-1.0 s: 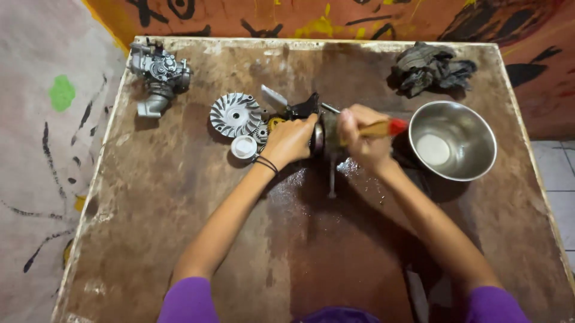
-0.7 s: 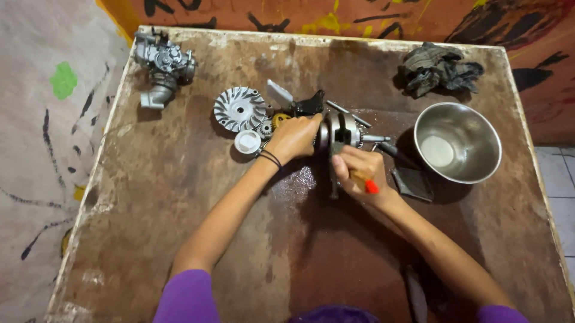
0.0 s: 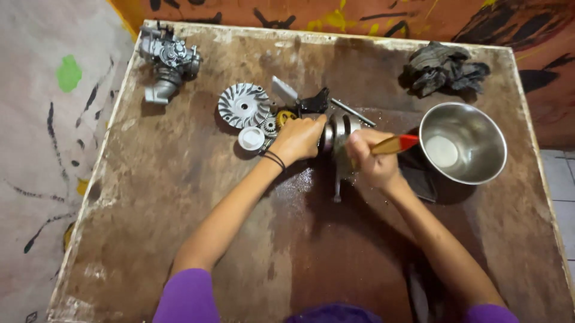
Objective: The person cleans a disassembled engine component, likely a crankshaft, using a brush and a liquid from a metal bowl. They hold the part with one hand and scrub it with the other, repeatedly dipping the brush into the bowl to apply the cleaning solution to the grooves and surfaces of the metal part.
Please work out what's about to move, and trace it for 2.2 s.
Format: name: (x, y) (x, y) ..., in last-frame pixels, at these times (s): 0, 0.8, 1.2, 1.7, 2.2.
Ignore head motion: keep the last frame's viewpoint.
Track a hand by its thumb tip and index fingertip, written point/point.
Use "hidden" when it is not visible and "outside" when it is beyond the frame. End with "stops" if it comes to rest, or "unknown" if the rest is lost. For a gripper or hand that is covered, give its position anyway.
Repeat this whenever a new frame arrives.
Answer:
metal crankshaft with connecting rod: (338, 135) (347, 135) (349, 141) (368, 151) (367, 123)
wooden brush with red tip: (377, 148) (391, 170) (384, 149) (426, 143) (412, 77)
left hand: (312, 141)/(319, 121) (342, 161)/(348, 110) (341, 175)/(346, 107) (365, 178)/(355, 114) (376, 155)/(343, 87)
right hand: (357, 133)/(359, 155) (384, 148)/(365, 161) (383, 125)/(372, 141) (418, 117)/(399, 131) (386, 67)/(400, 92)

